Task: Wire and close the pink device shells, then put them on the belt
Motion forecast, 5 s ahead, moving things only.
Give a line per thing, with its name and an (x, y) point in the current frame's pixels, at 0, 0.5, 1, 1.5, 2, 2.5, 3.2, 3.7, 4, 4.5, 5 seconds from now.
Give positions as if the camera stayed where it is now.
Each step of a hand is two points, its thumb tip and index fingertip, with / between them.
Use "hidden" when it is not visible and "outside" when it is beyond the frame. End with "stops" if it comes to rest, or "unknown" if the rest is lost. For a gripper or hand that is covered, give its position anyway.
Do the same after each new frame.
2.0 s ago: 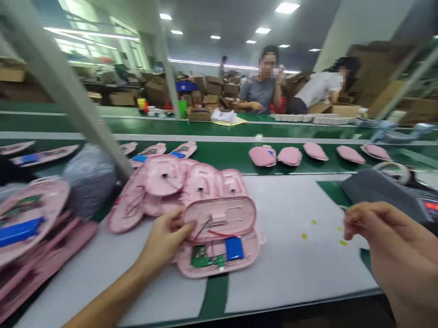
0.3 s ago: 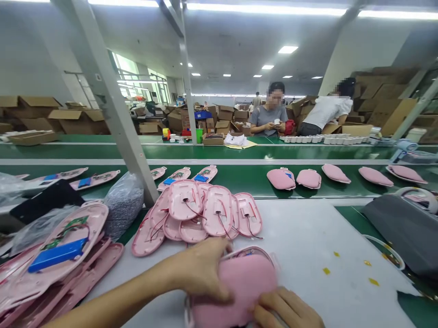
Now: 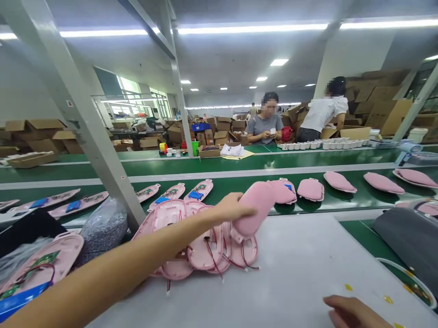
pink shell cover with wires: (253, 208) (281, 197) stops
pink shell cover with wires: (243, 247) (243, 228) (298, 280) (315, 295) outside outside outside outside (195, 323) hidden hidden
pink shell base with battery and circuit board: (198, 191) (197, 189) (204, 182) outside outside outside stops
left hand: (255, 215)/(249, 209) (214, 178)/(212, 176) (216, 157)/(213, 155) outside/(200, 305) outside (188, 323)/(196, 322) outside (192, 327)/(183, 305) (197, 318)/(196, 291) unknown

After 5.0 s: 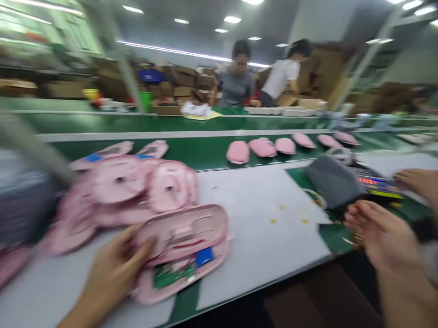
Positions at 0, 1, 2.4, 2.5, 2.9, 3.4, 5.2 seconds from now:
pink shell cover with wires: hidden (147, 262) (209, 161) (207, 156) (233, 157) stops
pink shell cover with wires: (168, 187) (168, 187) (168, 187) (168, 187) (155, 197) (229, 206) hidden
pink shell base with battery and circuit board: (152, 150) (152, 150) (152, 158) (152, 161) (137, 127) (190, 267) (191, 254)
right hand: (348, 204)/(347, 205) (165, 239)/(169, 243) (214, 177)/(223, 162) (211, 166)/(221, 156) (167, 173)/(172, 172) (249, 199)/(252, 186) (209, 205)/(212, 193)

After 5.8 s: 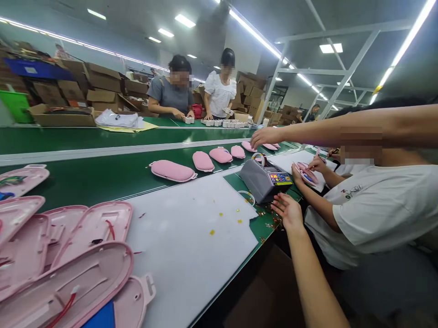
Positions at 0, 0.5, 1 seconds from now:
right hand: (280, 193)/(281, 196) (44, 327)/outside outside

